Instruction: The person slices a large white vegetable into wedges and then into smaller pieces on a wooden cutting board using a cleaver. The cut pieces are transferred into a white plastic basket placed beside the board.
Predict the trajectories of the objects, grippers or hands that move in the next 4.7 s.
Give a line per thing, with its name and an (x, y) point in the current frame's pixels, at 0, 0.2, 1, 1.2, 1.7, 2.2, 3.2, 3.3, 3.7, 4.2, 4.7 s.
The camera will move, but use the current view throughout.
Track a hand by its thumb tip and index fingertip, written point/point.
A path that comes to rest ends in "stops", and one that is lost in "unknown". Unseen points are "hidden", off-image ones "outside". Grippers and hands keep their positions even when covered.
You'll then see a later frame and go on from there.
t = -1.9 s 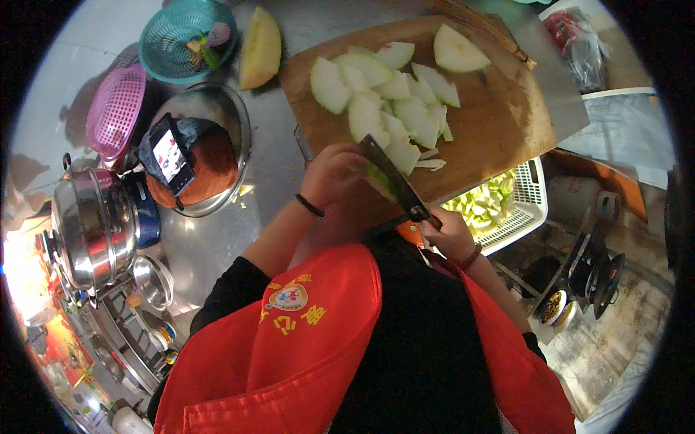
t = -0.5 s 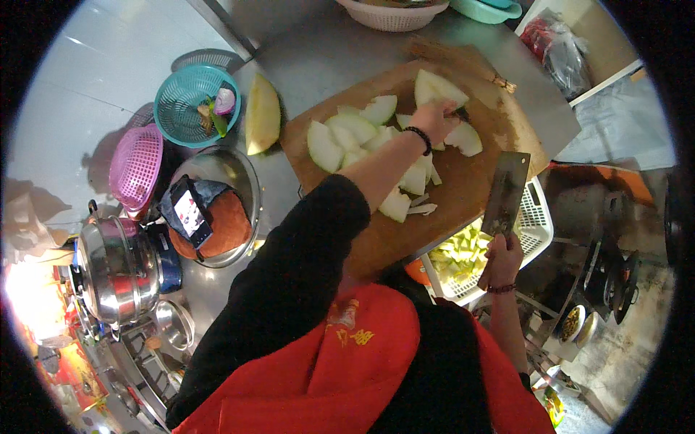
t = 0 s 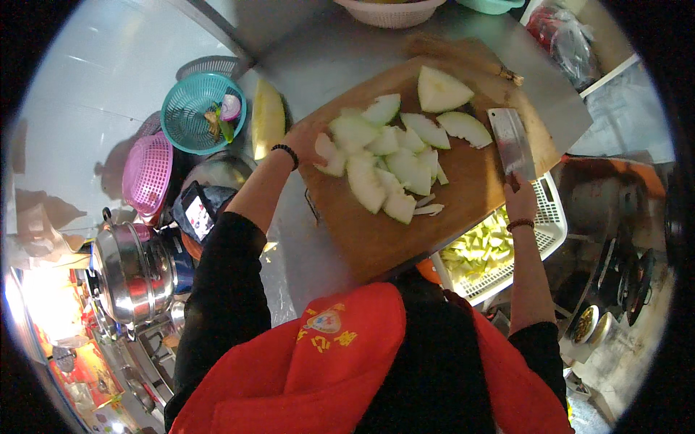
winter melon slice: (329, 155) (322, 161) (360, 191) (359, 202) (379, 216) (384, 216) (391, 230) stops
winter melon slice: (365, 181) (365, 181) (368, 199) (362, 199) (382, 210) (387, 210) (392, 223) stops
winter melon slice: (409, 170) (409, 170) (409, 170) (409, 170) (408, 168) (391, 205) (395, 212) stops
thin melon scraps: (429, 207) (429, 207) (429, 207) (429, 207) hidden hidden (423, 201) (423, 201) (428, 207) (448, 214) (466, 221)
left hand: (322, 155)/(329, 132) (317, 166)/(321, 149) (349, 199)/(361, 169) (351, 210)/(358, 175) (361, 220)/(366, 195) (371, 220)/(379, 193) (376, 239)/(373, 213) stops
right hand: (505, 184)/(515, 172) (471, 186)/(478, 173) (384, 216)/(386, 196) (365, 221)/(369, 197) (411, 182)/(425, 165) (400, 225)/(398, 207) (430, 225)/(422, 207) (433, 222)/(425, 206) (431, 216)/(432, 203) (453, 194)/(458, 180) (478, 233)/(480, 227)

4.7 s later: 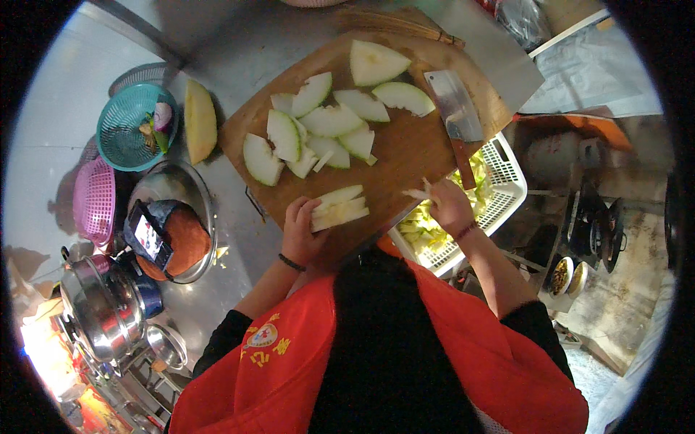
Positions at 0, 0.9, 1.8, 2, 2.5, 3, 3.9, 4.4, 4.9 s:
cleaver with wooden handle: (455, 111) (455, 111) (455, 111) (454, 110) (455, 150) (396, 201) (362, 207) (361, 200) (366, 202)
winter melon slice: (340, 214) (341, 213) (351, 202) (353, 200) (353, 200) (353, 200) (354, 199) (353, 200) (348, 203)
winter melon slice: (339, 206) (340, 206) (350, 195) (351, 194) (350, 195) (349, 196) (350, 194) (350, 196) (344, 198)
winter melon slice: (340, 195) (340, 195) (348, 186) (349, 184) (345, 181) (344, 182) (343, 181) (346, 181) hidden
left hand: (326, 228)/(317, 201) (328, 228)/(318, 202) (341, 219)/(327, 192) (343, 216)/(328, 188) (345, 220)/(326, 195) (348, 222)/(326, 201) (346, 220)/(330, 201) (349, 223)/(334, 202) (350, 218)/(330, 200)
right hand: (432, 203)/(433, 197) (441, 214)/(449, 200) (455, 171)/(467, 154) (445, 153)/(460, 130) (453, 215)/(458, 196) (426, 235)/(423, 214) (407, 245)/(408, 229) (405, 234)/(412, 228) (412, 245)/(411, 227)

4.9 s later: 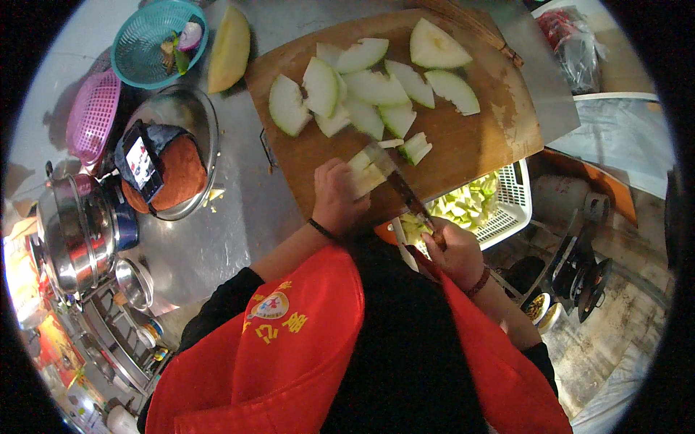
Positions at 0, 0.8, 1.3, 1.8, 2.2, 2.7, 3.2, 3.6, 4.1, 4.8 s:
cleaver with wooden handle: (396, 181) (378, 168) (373, 194) (362, 183) (441, 168) (423, 180) (425, 192) (489, 232) (502, 226) (497, 235)
winter melon slice: (367, 176) (360, 185) (354, 184) (353, 185) hidden hidden hidden hidden hidden hidden
bunch of chopped melon pieces: hidden (386, 173) (386, 173) (386, 173) (386, 173) (400, 163) (429, 173) (506, 215) hidden hidden
left hand: (364, 192)/(350, 168) (358, 201)/(347, 176) (349, 202)/(338, 179) (349, 201)/(340, 180) (374, 194)/(354, 148) (387, 200)/(379, 139) (409, 202)/(418, 156) (477, 231)/(499, 204) (375, 170)/(392, 152) (430, 213)/(447, 204)
right hand: (424, 238)/(427, 220) (400, 215)/(405, 204) (402, 243)/(408, 229) (388, 227)/(397, 222) (442, 222)/(440, 223) (415, 219)/(413, 221) (405, 229)/(403, 227) (457, 253)/(455, 256) (471, 252)/(483, 244) (471, 251)/(470, 251)

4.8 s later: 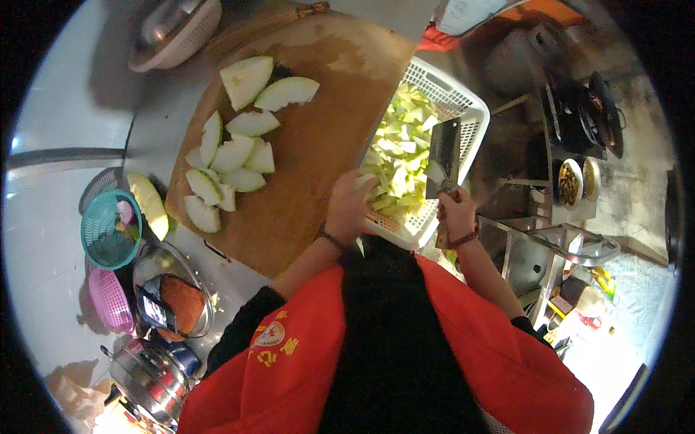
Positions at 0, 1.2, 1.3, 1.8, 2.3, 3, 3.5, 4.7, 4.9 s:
cleaver with wooden handle: (443, 162) (446, 226) (443, 225) (446, 220) (454, 196) (410, 159) (332, 143) (390, 90) (360, 63)
curved winter melon slice: (287, 92) (287, 92) (287, 92) (287, 92) (287, 92) (287, 92) (287, 92) (304, 101) (300, 130)
small winter melon chunk: hidden hidden hidden hidden (405, 154) (325, 138) (325, 140) hidden hidden
left hand: (365, 197)/(371, 178) (397, 140)/(405, 132) (399, 141)/(406, 129) (411, 144)/(400, 137) (409, 159)/(403, 152) (311, 141)/(302, 134) (314, 149)/(308, 138) (299, 117)/(293, 91) (303, 144)/(289, 116)
right hand: (439, 194)/(442, 194) (428, 268)/(430, 261) (426, 266)/(428, 259) (427, 260)/(429, 255) (442, 241)/(444, 240) (423, 212)/(428, 195) (371, 183)/(374, 167) (417, 139)/(421, 118) (384, 101)/(386, 82)

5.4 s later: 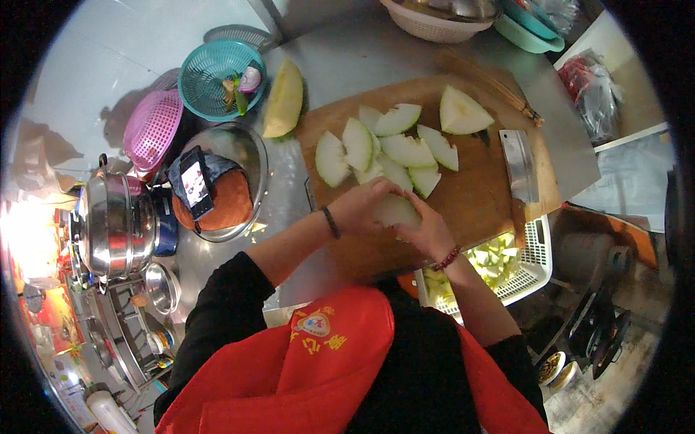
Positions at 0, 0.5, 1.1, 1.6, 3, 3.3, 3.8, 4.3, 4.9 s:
curved winter melon slice: (396, 210) (407, 206) (407, 193) (394, 209) (361, 224) (368, 226) (391, 222) (392, 211) (376, 219)
winter melon slice: (331, 159) (331, 159) (331, 159) (331, 159) (336, 166) (332, 171) (328, 193) (365, 240) (373, 224)
winter melon slice: (357, 144) (360, 148) (387, 215) (372, 224) (358, 230) (365, 230) (386, 225) (387, 214) (374, 221)
winter melon slice: hidden hidden (367, 156) (367, 156) (367, 156) (367, 156) (367, 156) (367, 156) (359, 169)
left hand: (385, 226)/(399, 193) (352, 152)/(371, 122) (365, 210)/(367, 201) (358, 235)/(360, 222) (327, 173)/(348, 139) (317, 174)/(336, 148) (314, 193)/(330, 177) (351, 234)/(357, 227) (351, 168)/(363, 148)
right hand: (397, 225)/(406, 199) (415, 209)/(414, 197) (418, 215)/(423, 199) (401, 232)/(408, 212) (372, 245)/(384, 220) (374, 242)/(387, 230) (392, 238)/(405, 227) (393, 227)/(404, 217) (381, 242)/(391, 221)

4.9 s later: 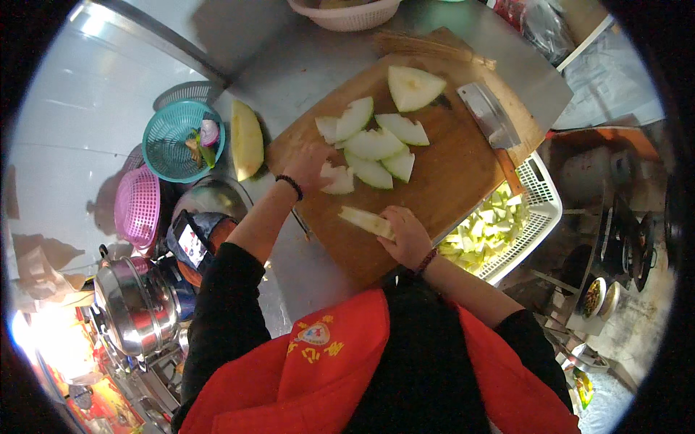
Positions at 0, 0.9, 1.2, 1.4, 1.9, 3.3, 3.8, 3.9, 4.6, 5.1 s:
curved winter melon slice: (367, 220) (353, 232) (361, 235) (370, 231) (370, 230) (368, 239) stops
winter melon slice: (365, 226) (352, 237) (363, 241) (372, 237) (370, 236) (366, 247) stops
winter melon slice: (366, 222) (352, 234) (362, 239) (372, 235) (371, 233) (369, 243) stops
winter melon slice: (337, 178) (349, 220) (359, 230) (368, 224) (368, 224) (367, 232) stops
winter melon slice: (375, 144) (375, 144) (375, 144) (375, 144) (352, 178) (366, 224) stops
winter melon slice: (403, 129) (403, 129) (403, 129) (403, 129) (403, 129) (367, 210) (377, 221) (377, 221) (373, 220) (369, 221)
winter melon slice: (370, 171) (370, 171) (370, 171) (370, 171) (370, 171) (370, 171) (370, 171) (370, 171) (363, 164) (355, 210)
winter melon slice: (400, 166) (400, 166) (400, 166) (400, 166) (400, 166) (400, 166) (390, 153) (392, 149) (373, 214) (364, 217)
left hand: (329, 180)/(333, 157) (347, 220)/(346, 208) (357, 248)/(351, 227) (356, 248)/(353, 226) (358, 242)/(351, 219) (364, 244)/(346, 206) (360, 245)/(355, 217) (360, 246)/(355, 218) (360, 246)/(356, 213) (361, 241)/(349, 203)
right hand: (382, 239)/(383, 217) (367, 239)/(360, 213) (369, 239)/(367, 205) (378, 176)/(392, 145) (383, 194)/(383, 188) (383, 212)/(377, 201) (388, 178)/(399, 169) (398, 161)/(412, 153) (374, 178)/(384, 160) (368, 209)/(372, 203)

